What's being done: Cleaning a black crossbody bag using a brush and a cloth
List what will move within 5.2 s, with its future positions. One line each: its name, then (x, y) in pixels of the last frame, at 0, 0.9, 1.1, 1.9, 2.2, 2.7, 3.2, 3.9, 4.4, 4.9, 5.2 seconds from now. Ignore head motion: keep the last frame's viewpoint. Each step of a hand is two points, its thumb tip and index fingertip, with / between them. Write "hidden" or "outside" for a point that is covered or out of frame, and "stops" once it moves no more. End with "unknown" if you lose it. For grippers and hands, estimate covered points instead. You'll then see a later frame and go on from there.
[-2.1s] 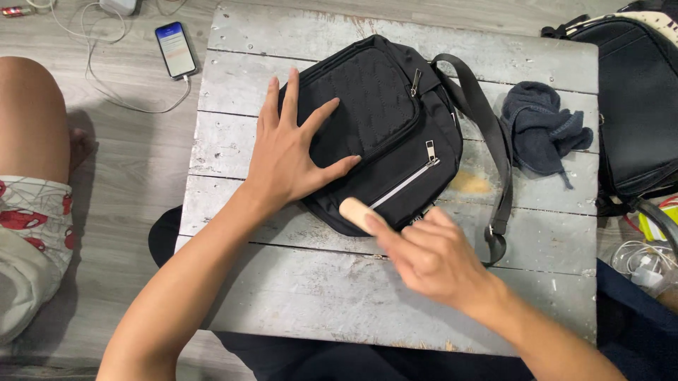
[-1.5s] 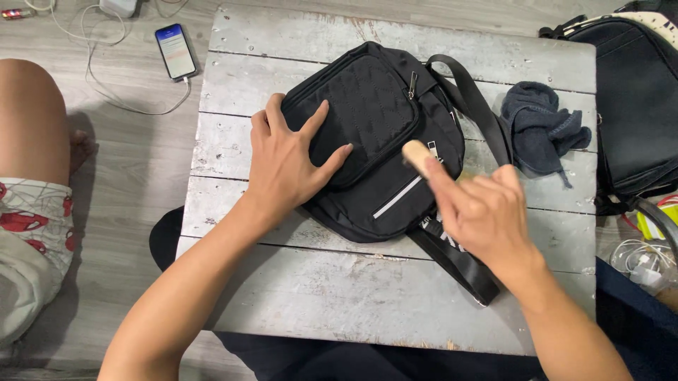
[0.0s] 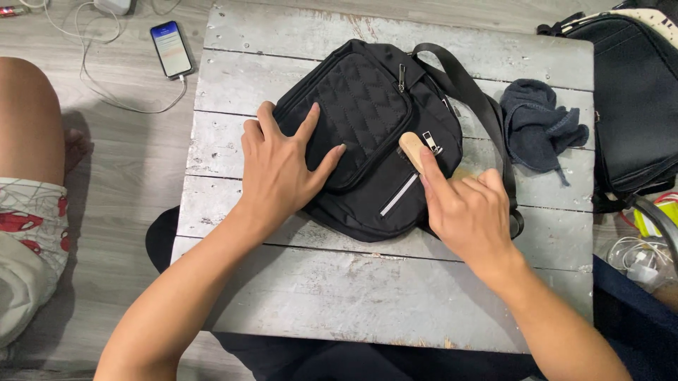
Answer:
small wooden brush: (417, 155) (363, 216) (405, 170) (407, 177) (375, 206) (409, 171) (424, 161) (424, 160) (404, 175) (358, 226) (398, 190)
left hand: (340, 146)/(311, 104) (353, 162)/(343, 109) (350, 160)/(340, 107) (353, 160)/(338, 108) (352, 157)/(337, 105) (351, 159)/(336, 107) (351, 159)/(338, 106) (350, 158)/(337, 108) (349, 160)/(337, 107) (348, 160)/(338, 108) (350, 160)/(332, 104)
right hand: (432, 175)/(427, 146) (389, 233)/(371, 209) (422, 179)/(405, 158) (429, 188)/(411, 164) (397, 218)/(382, 198) (433, 184)/(413, 162) (439, 175)/(433, 145) (445, 172)/(433, 149) (416, 196)/(413, 164) (385, 248)/(366, 218) (416, 211)/(407, 183)

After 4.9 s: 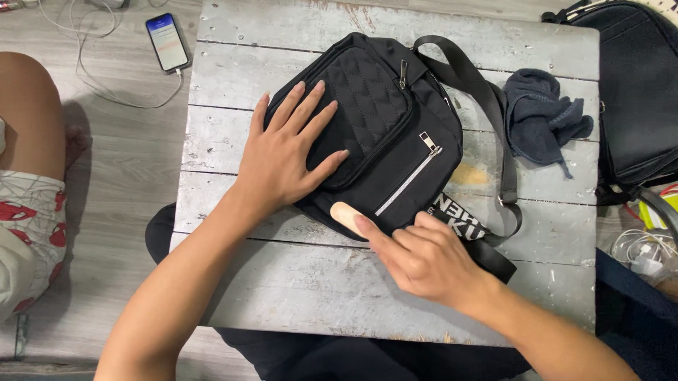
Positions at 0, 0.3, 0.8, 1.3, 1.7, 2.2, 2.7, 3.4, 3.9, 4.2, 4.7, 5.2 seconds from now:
black crossbody bag: (364, 135) (364, 138) (365, 136) (363, 133) (363, 127) (362, 128) (368, 130) (367, 132) (366, 132) (366, 131) (333, 121) (332, 121)
small wooden brush: (353, 221) (394, 184) (373, 216) (410, 171) (413, 174) (432, 148) (398, 177) (369, 210) (392, 189) (395, 181) (394, 181) (431, 146)
left hand: (342, 155)/(331, 101) (344, 155)/(325, 97) (355, 203)/(359, 131) (348, 188)/(353, 122) (351, 184)/(352, 118) (351, 184)/(350, 118) (370, 186)/(352, 122) (337, 150)/(348, 123) (351, 204)/(359, 140) (348, 193)/(352, 135) (333, 182)/(316, 129) (337, 187)/(318, 130)
right hand: (381, 243)/(360, 214) (412, 206)/(403, 177) (405, 233)/(381, 210) (434, 177)/(414, 158) (442, 182)/(419, 163) (458, 165)/(444, 142) (419, 194)/(406, 165) (397, 226)/(377, 204) (419, 203)/(400, 178) (426, 199)/(408, 179) (418, 194)/(404, 172) (449, 165)/(442, 137)

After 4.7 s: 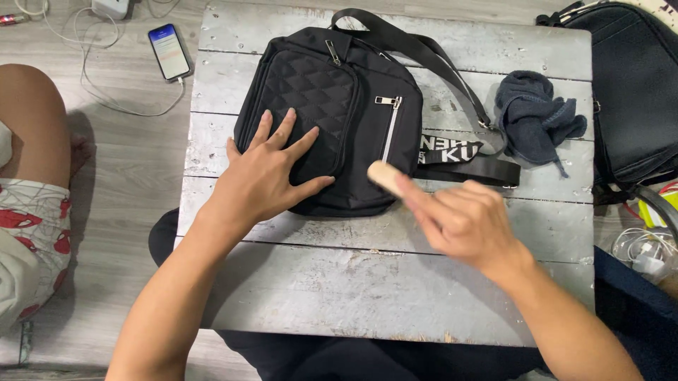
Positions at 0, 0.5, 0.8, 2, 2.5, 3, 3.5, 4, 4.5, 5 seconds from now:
small wooden brush: (390, 180) (425, 145) (397, 167) (412, 158) (415, 153) (397, 163) (360, 212) (371, 187) (415, 151) (418, 146)
left hand: (330, 183)/(313, 131) (334, 187)/(314, 132) (335, 173)/(324, 124) (213, 194)/(212, 205) unknown
right hand: (414, 193)/(399, 171) (444, 163)/(436, 136) (421, 179)/(405, 158) (431, 179)/(416, 153) (430, 178)/(416, 150) (416, 191)/(401, 164) (389, 225)/(369, 201) (397, 207)/(378, 181) (422, 180)/(407, 153) (424, 180)/(411, 153)

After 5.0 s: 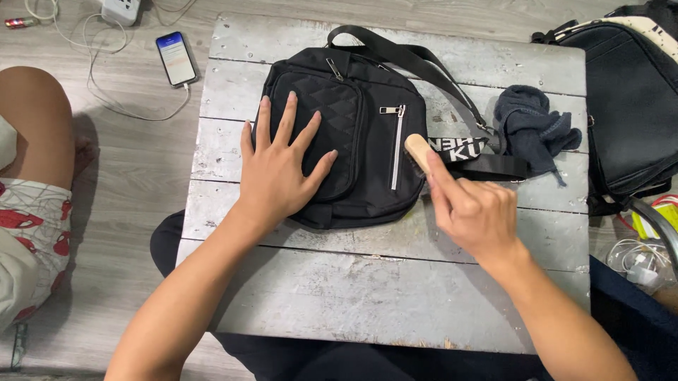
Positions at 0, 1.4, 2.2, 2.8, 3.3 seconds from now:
black crossbody bag: (338, 138) (315, 164) (315, 168) (305, 159) (306, 158)
small wooden brush: (422, 156) (412, 167) (401, 177) (359, 221) (382, 188)
left hand: (334, 155)/(319, 116) (334, 232)/(310, 161) (340, 200)/(336, 151) (343, 167)/(321, 131) (344, 170)/(321, 131)
right hand: (427, 188)/(415, 162) (430, 185)/(416, 165) (416, 203)/(401, 179) (386, 229)/(367, 207) (398, 209)/(381, 180)

